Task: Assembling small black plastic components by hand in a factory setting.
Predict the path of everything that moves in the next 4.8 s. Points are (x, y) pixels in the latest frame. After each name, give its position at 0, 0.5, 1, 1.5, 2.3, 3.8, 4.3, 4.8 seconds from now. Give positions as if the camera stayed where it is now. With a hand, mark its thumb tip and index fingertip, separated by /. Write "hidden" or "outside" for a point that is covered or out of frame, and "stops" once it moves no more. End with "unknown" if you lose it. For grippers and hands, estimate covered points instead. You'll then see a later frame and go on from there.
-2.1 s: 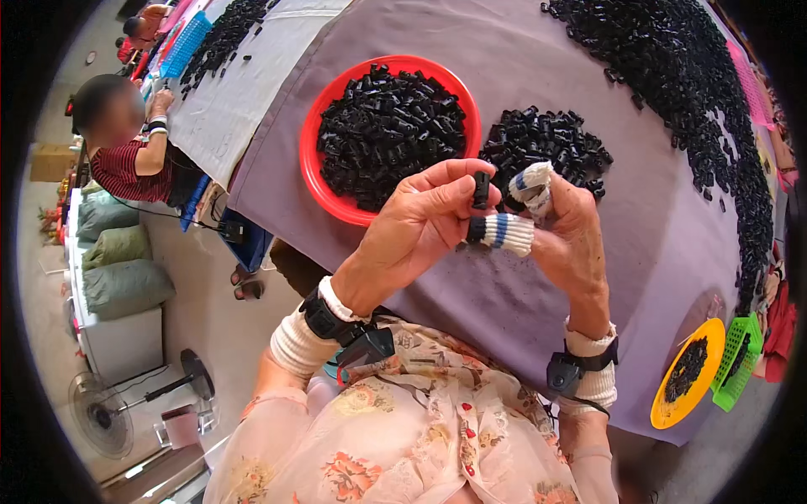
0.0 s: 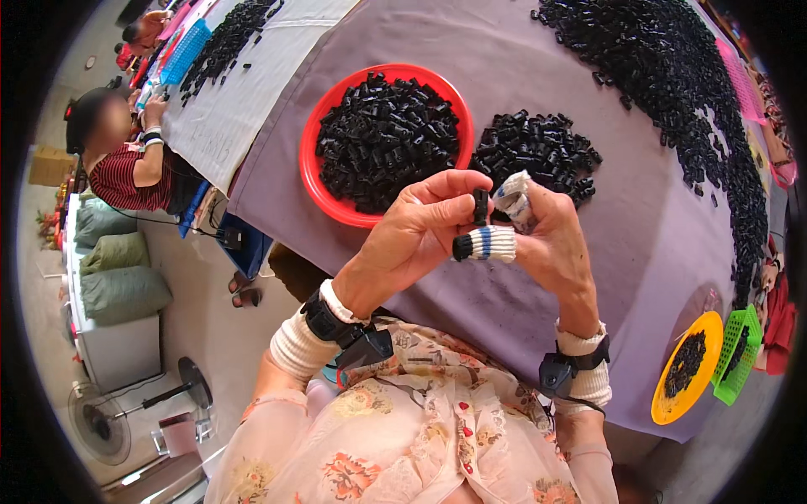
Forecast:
left hand: (460, 194)/(481, 176) (477, 202)/(487, 179) (461, 185)/(484, 178) (461, 183)/(485, 174) (465, 186)/(487, 179) (463, 190)/(482, 186) (465, 199)/(481, 195) (464, 190)/(480, 188)
right hand: (483, 228)/(503, 208) (484, 228)/(503, 212) (485, 221)/(500, 205) (475, 235)/(490, 213) (475, 231)/(492, 218) (473, 235)/(490, 225) (476, 239)/(490, 233) (473, 243)/(489, 233)

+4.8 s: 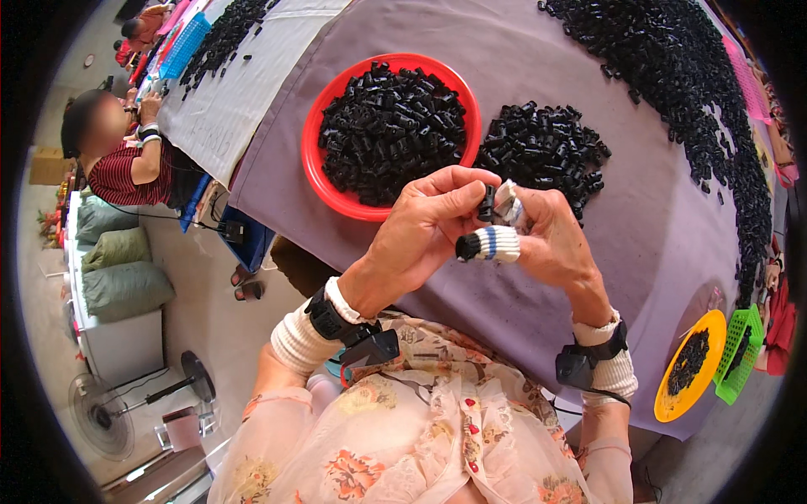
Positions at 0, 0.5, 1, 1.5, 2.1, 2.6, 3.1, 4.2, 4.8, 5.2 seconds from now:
small black plastic component: (487, 203) (488, 204) (486, 199) (485, 208) (482, 208) (443, 189) hidden hidden hidden hidden
small black plastic component: hidden hidden hidden hidden hidden hidden hidden (463, 163) (472, 166) (478, 174)
left hand: (474, 183)/(490, 181) (477, 181)/(494, 179) (467, 177)/(490, 171) (475, 189)/(489, 173) (469, 181)/(484, 174) (431, 165)/(447, 158) (464, 216)/(467, 202) (441, 147)/(467, 137) (455, 159)/(472, 147) (458, 153)/(483, 153)
right hand: (482, 237)/(498, 227) (484, 233)/(503, 219) (483, 230)/(501, 208) (481, 226)/(502, 206) (478, 226)/(496, 205) (496, 214)/(516, 200) (556, 211)/(565, 215) (485, 211)/(502, 195) (485, 199)/(492, 182) (488, 203)/(498, 184)

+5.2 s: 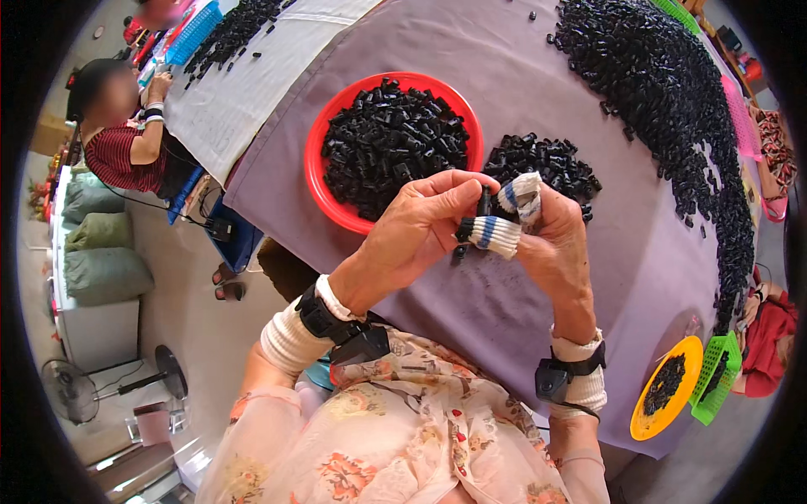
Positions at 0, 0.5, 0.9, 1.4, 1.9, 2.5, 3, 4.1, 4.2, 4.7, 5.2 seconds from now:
small black plastic component: (484, 202) (486, 208) (490, 214) (491, 219) (492, 228) stops
small metal trimming blade: hidden hidden (505, 211) (502, 217) (502, 226) stops
left hand: (469, 180)/(491, 182) (467, 183)/(491, 183) (472, 188)/(492, 190) (482, 198)/(497, 197) (485, 207)/(497, 203) stops
right hand: (490, 229)/(501, 212) (494, 229)/(501, 216) (488, 240)/(499, 223) (482, 250)/(500, 228) (491, 254)/(501, 241) (481, 257)/(505, 237) (484, 257)/(499, 243) (482, 255)/(506, 235) (477, 257)/(504, 236) stops

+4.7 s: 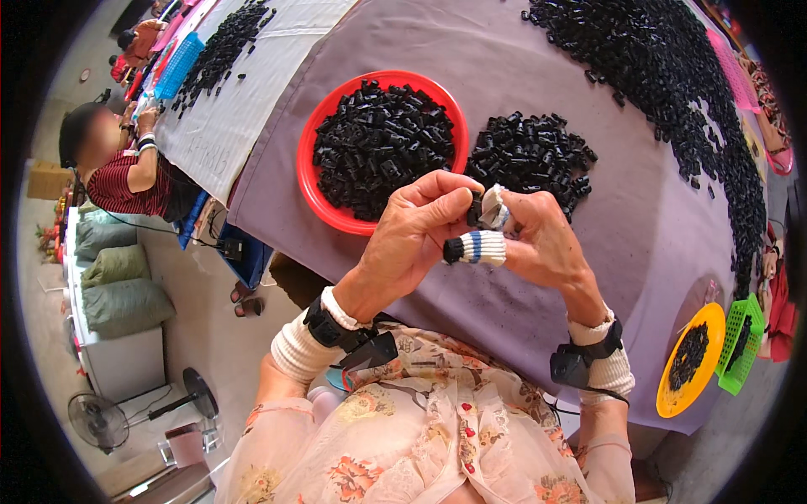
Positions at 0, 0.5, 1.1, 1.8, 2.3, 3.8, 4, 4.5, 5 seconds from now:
small black plastic component: (474, 209) (477, 210) (480, 206) (463, 197) (453, 192) (339, 173) (344, 174) hidden hidden
left hand: (461, 192)/(474, 187) (466, 191)/(477, 187) (463, 190)/(475, 180) (449, 185)/(469, 168) (433, 181)/(454, 164) (317, 161)/(346, 148) (321, 161)/(349, 152) (332, 150)/(338, 141) (484, 204)/(487, 185)
right hand: (474, 243)/(490, 227) (473, 239)/(494, 224) (478, 229)/(493, 208) (475, 218)/(496, 200) (471, 226)/(488, 207) (448, 241)/(467, 230) (467, 246)/(480, 235) (498, 240)/(513, 235) (476, 257)/(489, 216)

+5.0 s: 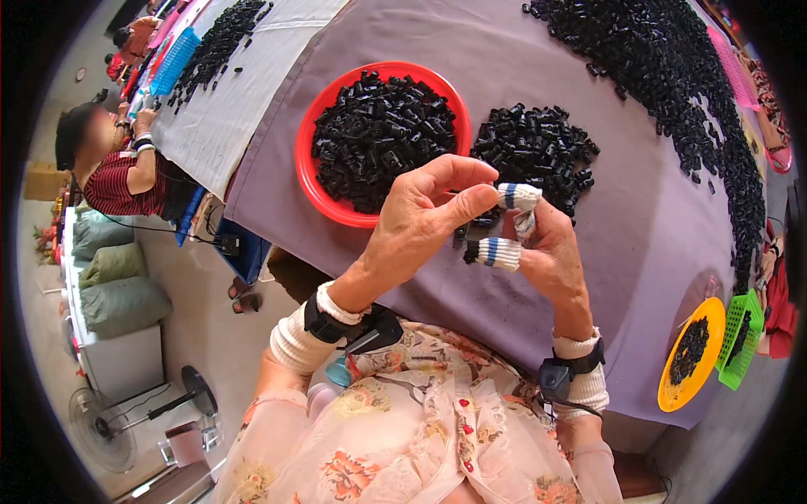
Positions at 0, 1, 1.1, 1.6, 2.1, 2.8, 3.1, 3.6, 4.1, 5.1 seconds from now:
left hand: (488, 194)/(490, 175) (462, 202)/(493, 205) (462, 203)/(492, 205) (471, 209)/(490, 201) (471, 201)/(489, 188) (462, 206)/(484, 191) (457, 201)/(478, 191) (449, 215)/(480, 201) (449, 201)/(464, 190) (500, 252)/(499, 244)
right hand: (479, 248)/(492, 207) (495, 205)/(492, 197) (495, 206)/(491, 198) (490, 214)/(489, 199) (492, 213)/(488, 207) (489, 226)/(486, 213) (479, 220)/(475, 208) (475, 222)/(467, 207) (468, 210)/(463, 206) (500, 192)/(523, 174)

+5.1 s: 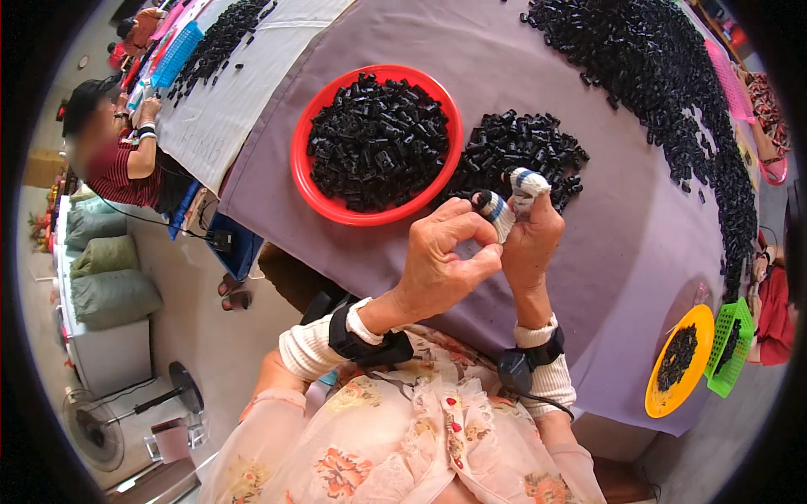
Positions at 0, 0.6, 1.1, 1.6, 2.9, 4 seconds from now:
left hand: (487, 252)/(486, 245) (450, 187)/(493, 197) (438, 195)/(461, 214) (413, 196)/(414, 219) (480, 204)/(483, 207) (456, 177)/(484, 186)
right hand: (489, 195)/(512, 178) (527, 187)/(499, 184) (526, 201)/(506, 206) (548, 212)/(526, 215) (558, 212)/(488, 190) (525, 218)/(502, 211)

